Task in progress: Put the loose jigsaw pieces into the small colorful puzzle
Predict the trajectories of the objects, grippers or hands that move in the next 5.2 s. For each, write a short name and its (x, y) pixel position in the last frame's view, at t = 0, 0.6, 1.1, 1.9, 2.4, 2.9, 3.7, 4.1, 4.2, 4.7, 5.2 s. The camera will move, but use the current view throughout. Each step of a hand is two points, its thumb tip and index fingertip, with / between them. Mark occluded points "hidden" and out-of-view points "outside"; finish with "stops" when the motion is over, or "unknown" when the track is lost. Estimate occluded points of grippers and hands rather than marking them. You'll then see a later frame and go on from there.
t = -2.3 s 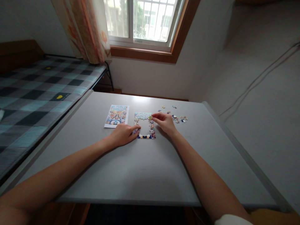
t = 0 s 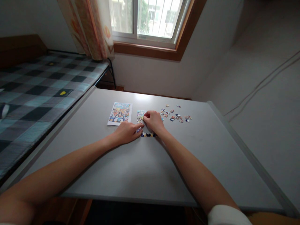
left hand: (141, 130)/(143, 127) (141, 127)/(142, 123) (141, 127)/(143, 121) (141, 128)/(143, 120) (142, 128)/(143, 120) (142, 127)/(143, 121) stops
right hand: (145, 117)/(143, 118) (151, 117)/(148, 116) (149, 118)/(145, 118) (150, 118)/(143, 118) (151, 118)/(143, 117) (148, 119)/(141, 121) (152, 117)/(145, 118) (153, 117)/(145, 117) (152, 117)/(145, 117) (149, 118)/(141, 119) (154, 117)/(145, 113)

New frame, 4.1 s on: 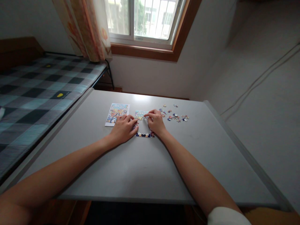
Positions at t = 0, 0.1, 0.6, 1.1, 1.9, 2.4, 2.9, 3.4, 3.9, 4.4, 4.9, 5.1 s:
right hand: (149, 117)/(142, 117) (149, 117)/(142, 117) (146, 119)/(139, 119) (151, 117)/(142, 113) (150, 117)/(142, 115) (149, 117)/(142, 115) (148, 116)/(143, 116) (149, 116)/(143, 116) (149, 117)/(143, 116) (148, 116)/(143, 117) (150, 115)/(145, 114) (164, 108)/(160, 105)

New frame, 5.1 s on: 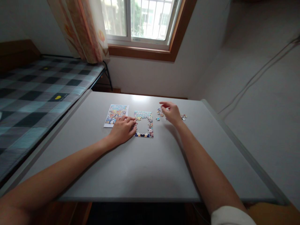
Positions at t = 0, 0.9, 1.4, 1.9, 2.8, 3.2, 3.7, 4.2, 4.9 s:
orange multicolored jigsaw piece: hidden hidden hidden hidden (177, 115) (176, 115) (158, 114) (154, 118) (153, 119)
right hand: (162, 107)/(158, 105) (174, 114)/(175, 114) (178, 112)/(179, 112) (177, 114)/(178, 114) (176, 115)/(177, 116) (177, 115)/(177, 115) (160, 116)/(160, 115) (155, 119)/(155, 118) (154, 121)/(154, 119)

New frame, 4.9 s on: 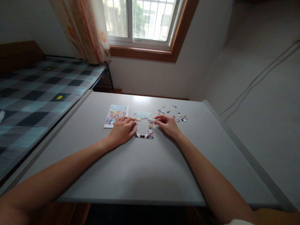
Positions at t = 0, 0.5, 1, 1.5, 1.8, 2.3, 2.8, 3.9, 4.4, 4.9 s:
orange multicolored jigsaw piece: (153, 120) (145, 116) (143, 120) stops
left hand: (136, 128)/(136, 125) (136, 127)/(136, 126) (138, 129)/(140, 121) (138, 130)/(140, 122) (139, 129)/(140, 122) (141, 132)/(142, 121) (141, 131)/(141, 119) (140, 130)/(139, 123) (141, 132)/(142, 123) (140, 130)/(142, 123)
right hand: (154, 122)/(155, 120) (147, 116)/(146, 112) (146, 119)/(145, 116) (145, 119)/(143, 117) (146, 120)/(144, 117) (146, 120)/(143, 116) (145, 119)/(143, 120) (148, 118)/(144, 120) (152, 121)/(143, 122) (151, 119)/(143, 121)

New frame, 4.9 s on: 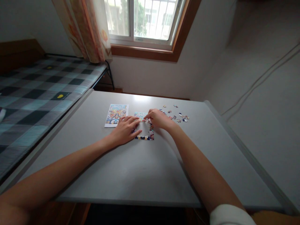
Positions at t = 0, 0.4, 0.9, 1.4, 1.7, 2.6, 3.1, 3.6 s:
right hand: (151, 118)/(143, 120) (149, 120)/(142, 122) (150, 116)/(140, 113) (149, 118)/(141, 118) (152, 115)/(146, 116) (150, 120)/(149, 123) (148, 120)/(148, 123) (147, 118)/(145, 120)

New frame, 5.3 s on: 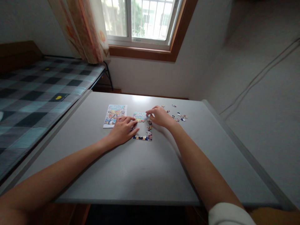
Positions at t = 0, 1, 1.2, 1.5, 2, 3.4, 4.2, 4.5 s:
right hand: (150, 116)/(145, 116) (142, 119)/(135, 113) (143, 119)/(136, 113) (144, 119)/(136, 113) (151, 108)/(148, 105) (151, 115)/(153, 111) stops

